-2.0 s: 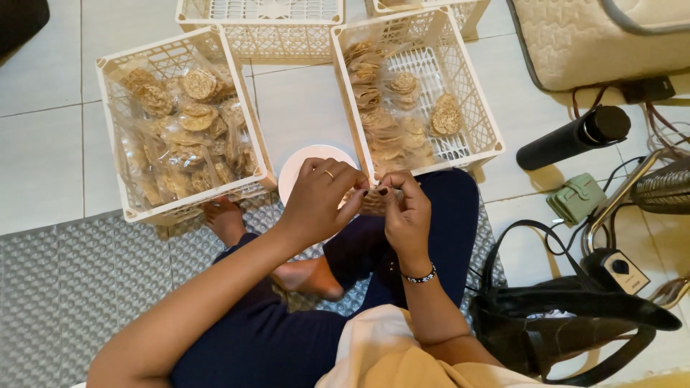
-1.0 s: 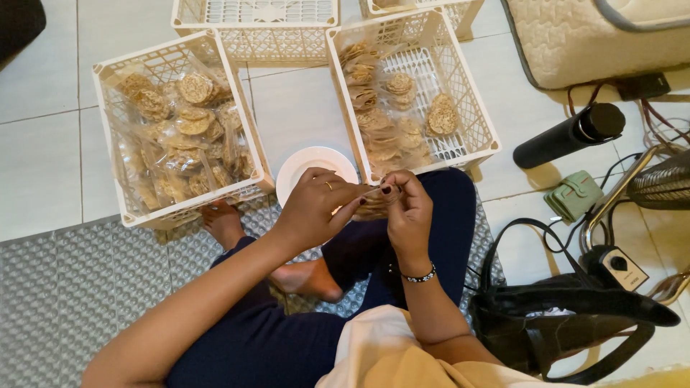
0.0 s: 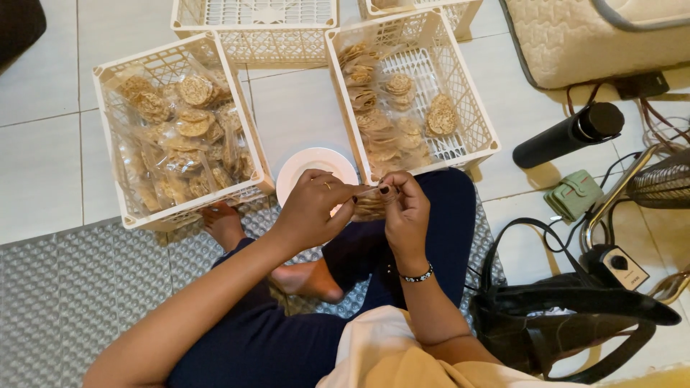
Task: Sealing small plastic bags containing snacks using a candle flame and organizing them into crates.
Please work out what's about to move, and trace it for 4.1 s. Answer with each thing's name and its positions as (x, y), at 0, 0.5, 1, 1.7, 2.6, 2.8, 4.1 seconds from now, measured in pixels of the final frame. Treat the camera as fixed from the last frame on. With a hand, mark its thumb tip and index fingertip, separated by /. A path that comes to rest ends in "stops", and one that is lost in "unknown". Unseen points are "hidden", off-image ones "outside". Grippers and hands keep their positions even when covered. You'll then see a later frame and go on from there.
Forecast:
small clear plastic bag of round crackers: (368, 205) (364, 211) (362, 211) (363, 232) (356, 233) (354, 233) (339, 230)
left hand: (350, 202)/(362, 193) (345, 204)/(356, 196) (343, 202)/(354, 196) (337, 209)/(349, 215) (327, 213)/(328, 212) (324, 214)/(325, 213) (319, 204)/(319, 209)
right hand: (382, 182)/(379, 191) (359, 200)/(363, 194) (359, 195)/(363, 193) (360, 188)/(356, 184) (353, 191)/(349, 191) (347, 193)/(346, 192) (343, 194)/(340, 194)

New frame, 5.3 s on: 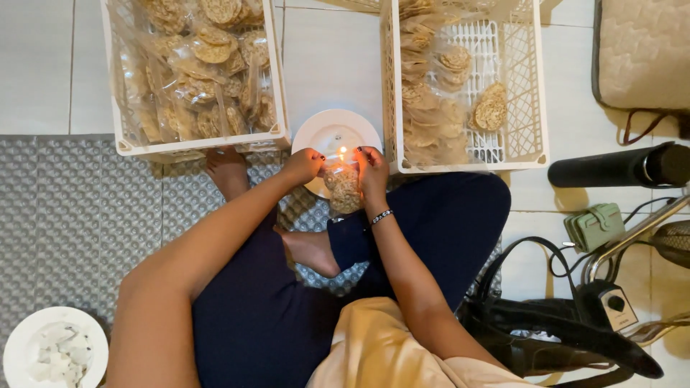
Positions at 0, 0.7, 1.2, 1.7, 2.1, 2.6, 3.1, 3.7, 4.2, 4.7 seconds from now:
small clear plastic bag of round crackers: (342, 184) (344, 194) (350, 203) (350, 223) (352, 231) (353, 234) (352, 234) (355, 237) (359, 237) (367, 229)
left hand: (327, 163)/(326, 167) (334, 171)/(328, 171) (336, 178)/(339, 174) (341, 194)/(344, 192) (342, 208)/(346, 209) (347, 218)/(347, 216) (345, 219)/(346, 218) (348, 217)/(349, 219) (347, 213)/(348, 215) (349, 203)/(353, 203)
right hand: (359, 149)/(355, 151) (361, 158)/(356, 159) (371, 165)/(366, 164) (360, 188)/(362, 182) (359, 206)/(358, 191) (356, 221)/(362, 214) (360, 222)/(363, 208) (364, 216)/(370, 212) (416, 194)/(433, 168) (424, 195)/(433, 169)

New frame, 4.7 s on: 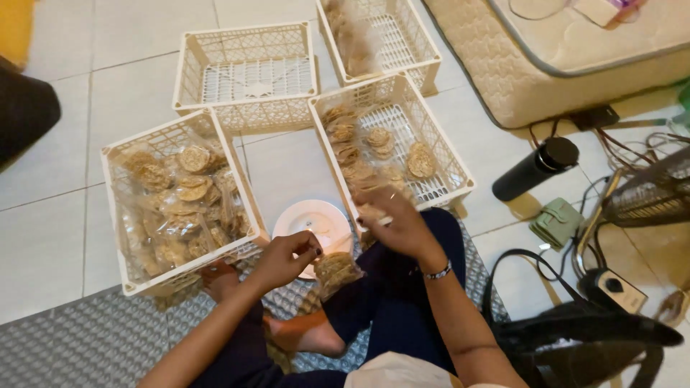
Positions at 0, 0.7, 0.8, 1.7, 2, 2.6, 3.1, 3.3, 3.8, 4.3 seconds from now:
small clear plastic bag of round crackers: (335, 272) (342, 272) (341, 272) (336, 286) (335, 288) (339, 286) stops
right hand: (360, 222)/(358, 201) (337, 243)/(338, 236) (337, 239)/(339, 234) (336, 248)/(338, 245) (335, 250)/(336, 246) (332, 251)/(333, 245) (333, 254)/(336, 242) (333, 254)/(337, 243) (337, 251)/(337, 240) (339, 250)/(338, 246)

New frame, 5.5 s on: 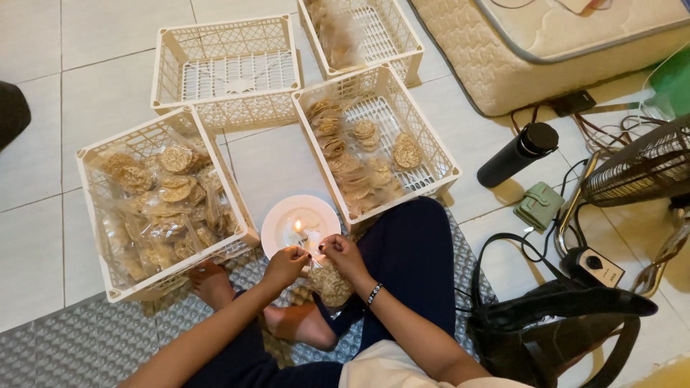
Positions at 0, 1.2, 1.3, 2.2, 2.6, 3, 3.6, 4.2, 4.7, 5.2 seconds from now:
small clear plastic bag of round crackers: (328, 283) (315, 279) (315, 279) (311, 268) (310, 268) (310, 266) (313, 265) (308, 273) (309, 271) (314, 266)
left hand: (309, 263)/(310, 261) (299, 257)/(298, 262) (299, 259)/(299, 263) (292, 256)/(295, 258) (291, 254)/(292, 255) (291, 253)/(292, 254) (293, 251)/(292, 251) (288, 259)/(290, 261) (289, 255)/(291, 257) (297, 249)/(297, 254)
right hand: (322, 246)/(321, 244) (315, 245)/(314, 244) (315, 245)/(314, 244) (307, 236)/(309, 235) (309, 234)/(311, 233) (310, 233)/(311, 233) (314, 232)/(315, 232) (307, 239)/(308, 239) (311, 236)/(312, 236) (333, 239)/(333, 239)

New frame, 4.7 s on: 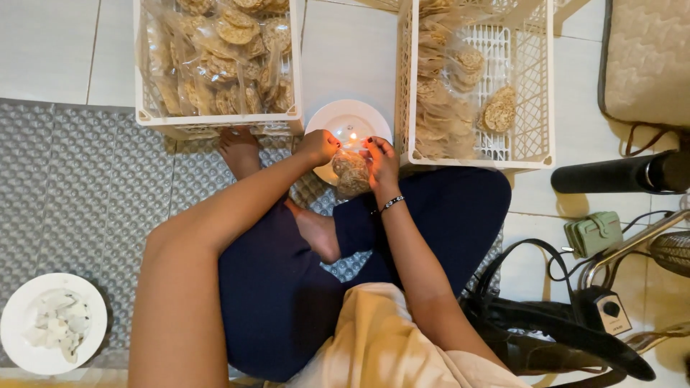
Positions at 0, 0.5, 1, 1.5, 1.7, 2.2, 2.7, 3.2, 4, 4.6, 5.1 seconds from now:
small clear plastic bag of round crackers: (350, 172) (367, 177) (418, 198) (436, 213) (434, 213) (433, 212) (431, 212) (430, 217) (380, 211) (360, 173) (359, 164)
left hand: (337, 146)/(337, 148) (360, 152)/(356, 157) (412, 178)/(405, 181) (424, 189)/(418, 189) (422, 187)/(417, 190) (420, 187)/(414, 189) (419, 186)/(414, 190) (421, 193)/(419, 197) (369, 181)/(371, 177) (342, 143)/(342, 145) (338, 138)/(340, 140)
right hand: (370, 138)/(370, 139) (396, 157)/(396, 156) (427, 199)/(458, 170) (420, 245)/(502, 165) (424, 225)/(453, 178) (422, 240)/(501, 157) (431, 236)/(469, 169) (432, 214)/(449, 183) (401, 171)/(397, 177) (387, 139)/(381, 138) (383, 132)/(379, 128)

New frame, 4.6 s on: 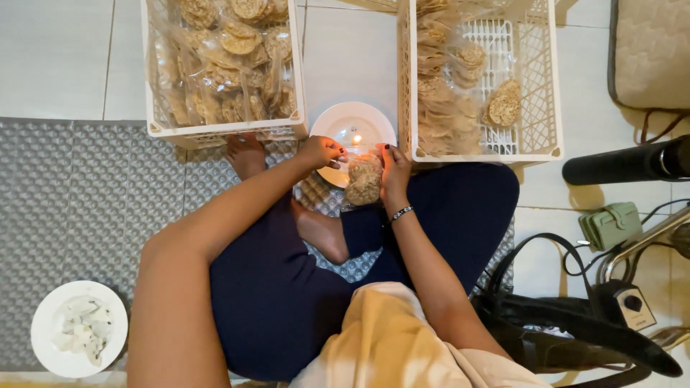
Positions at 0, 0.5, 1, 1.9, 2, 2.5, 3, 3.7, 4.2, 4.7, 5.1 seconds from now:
right hand: (388, 145)/(382, 144) (384, 138)/(379, 134) (380, 137)/(377, 133) (379, 137)/(377, 134) (380, 137)/(376, 134) (385, 138)/(382, 134) (388, 138)/(385, 134) (391, 143)/(391, 136) (398, 145)/(399, 138) (398, 152)/(396, 146) (398, 160)/(395, 155)

